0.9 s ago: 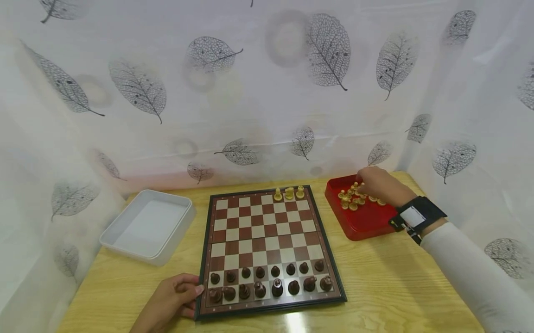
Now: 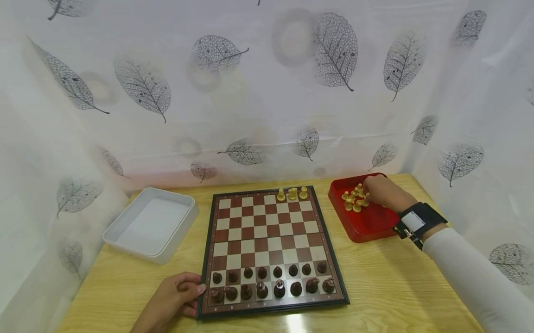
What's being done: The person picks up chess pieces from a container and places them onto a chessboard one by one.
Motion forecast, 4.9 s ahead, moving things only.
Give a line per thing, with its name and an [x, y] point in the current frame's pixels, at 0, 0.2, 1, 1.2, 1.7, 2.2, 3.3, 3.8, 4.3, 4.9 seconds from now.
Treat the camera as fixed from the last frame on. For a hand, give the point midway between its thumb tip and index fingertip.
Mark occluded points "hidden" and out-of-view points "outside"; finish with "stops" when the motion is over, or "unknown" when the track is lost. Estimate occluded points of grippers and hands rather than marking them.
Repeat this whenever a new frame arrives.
cream chess queen: [365, 201] [365, 201] [365, 201] [366, 199] [367, 190] [357, 183] [312, 172] [296, 174] [283, 176] [272, 182]
right hand: [364, 199] [365, 199] [365, 199] [368, 196] [369, 189] [357, 176] [310, 167] [295, 167] [282, 168] [269, 177]

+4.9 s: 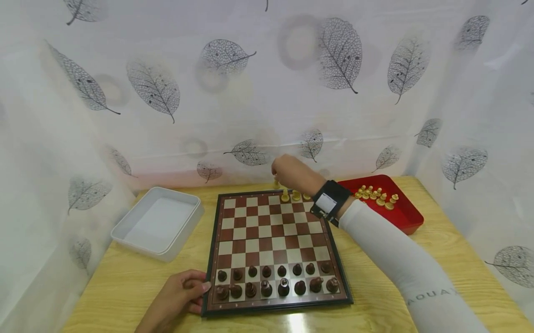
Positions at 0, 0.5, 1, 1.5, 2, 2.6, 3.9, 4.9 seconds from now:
cream chess queen: [277, 182] [275, 190] [274, 194] stops
right hand: [274, 177] [273, 186] [273, 192] [274, 193] [273, 193] [272, 191] [335, 174] [387, 189]

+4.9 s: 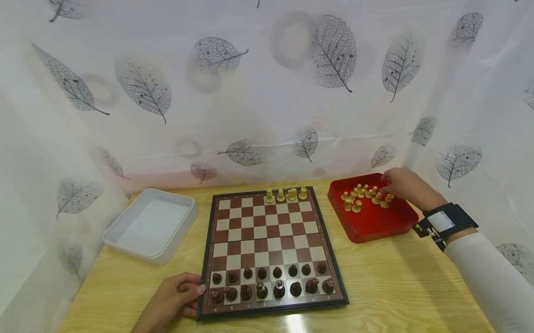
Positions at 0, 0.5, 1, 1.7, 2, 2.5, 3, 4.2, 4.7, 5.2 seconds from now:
cream chess king: [386, 201] [386, 201] [385, 202] [385, 203] [386, 203] [386, 195] [381, 189] [316, 178] [289, 177] [270, 180]
right hand: [383, 188] [385, 197] [387, 201] [389, 200] [389, 200] [390, 191] [381, 182] [312, 170] [285, 170] [266, 172]

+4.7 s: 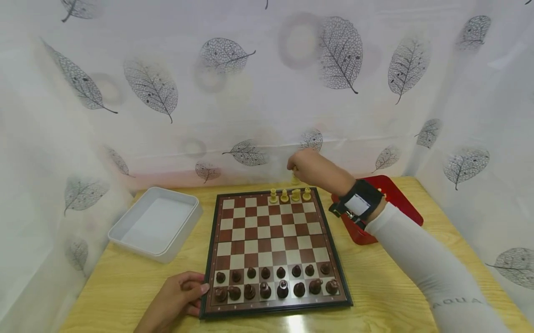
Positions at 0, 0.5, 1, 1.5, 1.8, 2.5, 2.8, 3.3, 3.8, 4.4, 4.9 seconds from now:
cream chess king: [295, 178] [275, 180] [264, 188] [263, 194] stops
right hand: [290, 170] [271, 173] [259, 181] [259, 194] [258, 192] [258, 195] [258, 195] [256, 192] [265, 186] [301, 180] [338, 181]

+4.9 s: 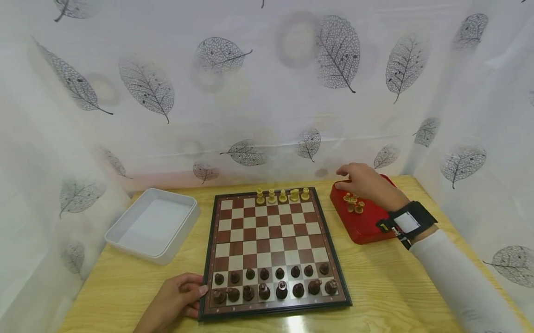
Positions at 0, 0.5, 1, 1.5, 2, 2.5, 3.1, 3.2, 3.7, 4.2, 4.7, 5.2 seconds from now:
cream chess bishop: [379, 199] [379, 199] [379, 199] [380, 200] [380, 200] [379, 194] [361, 186] [354, 186] [328, 183] [298, 185] [272, 191] [256, 192]
right hand: [336, 181] [362, 184] [378, 193] [380, 200] [381, 202] [381, 192] [361, 181] [354, 180] [325, 179] [296, 181] [270, 187] [253, 189]

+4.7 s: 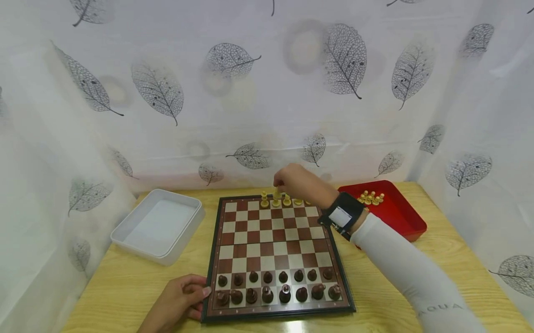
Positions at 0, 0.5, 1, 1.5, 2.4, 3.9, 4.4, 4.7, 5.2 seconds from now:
cream chess bishop: [277, 193] [261, 195] [256, 196] [253, 199] stops
right hand: [275, 190] [258, 192] [256, 192] [249, 195] [250, 200] [285, 181] [325, 180] [343, 184] [350, 203]

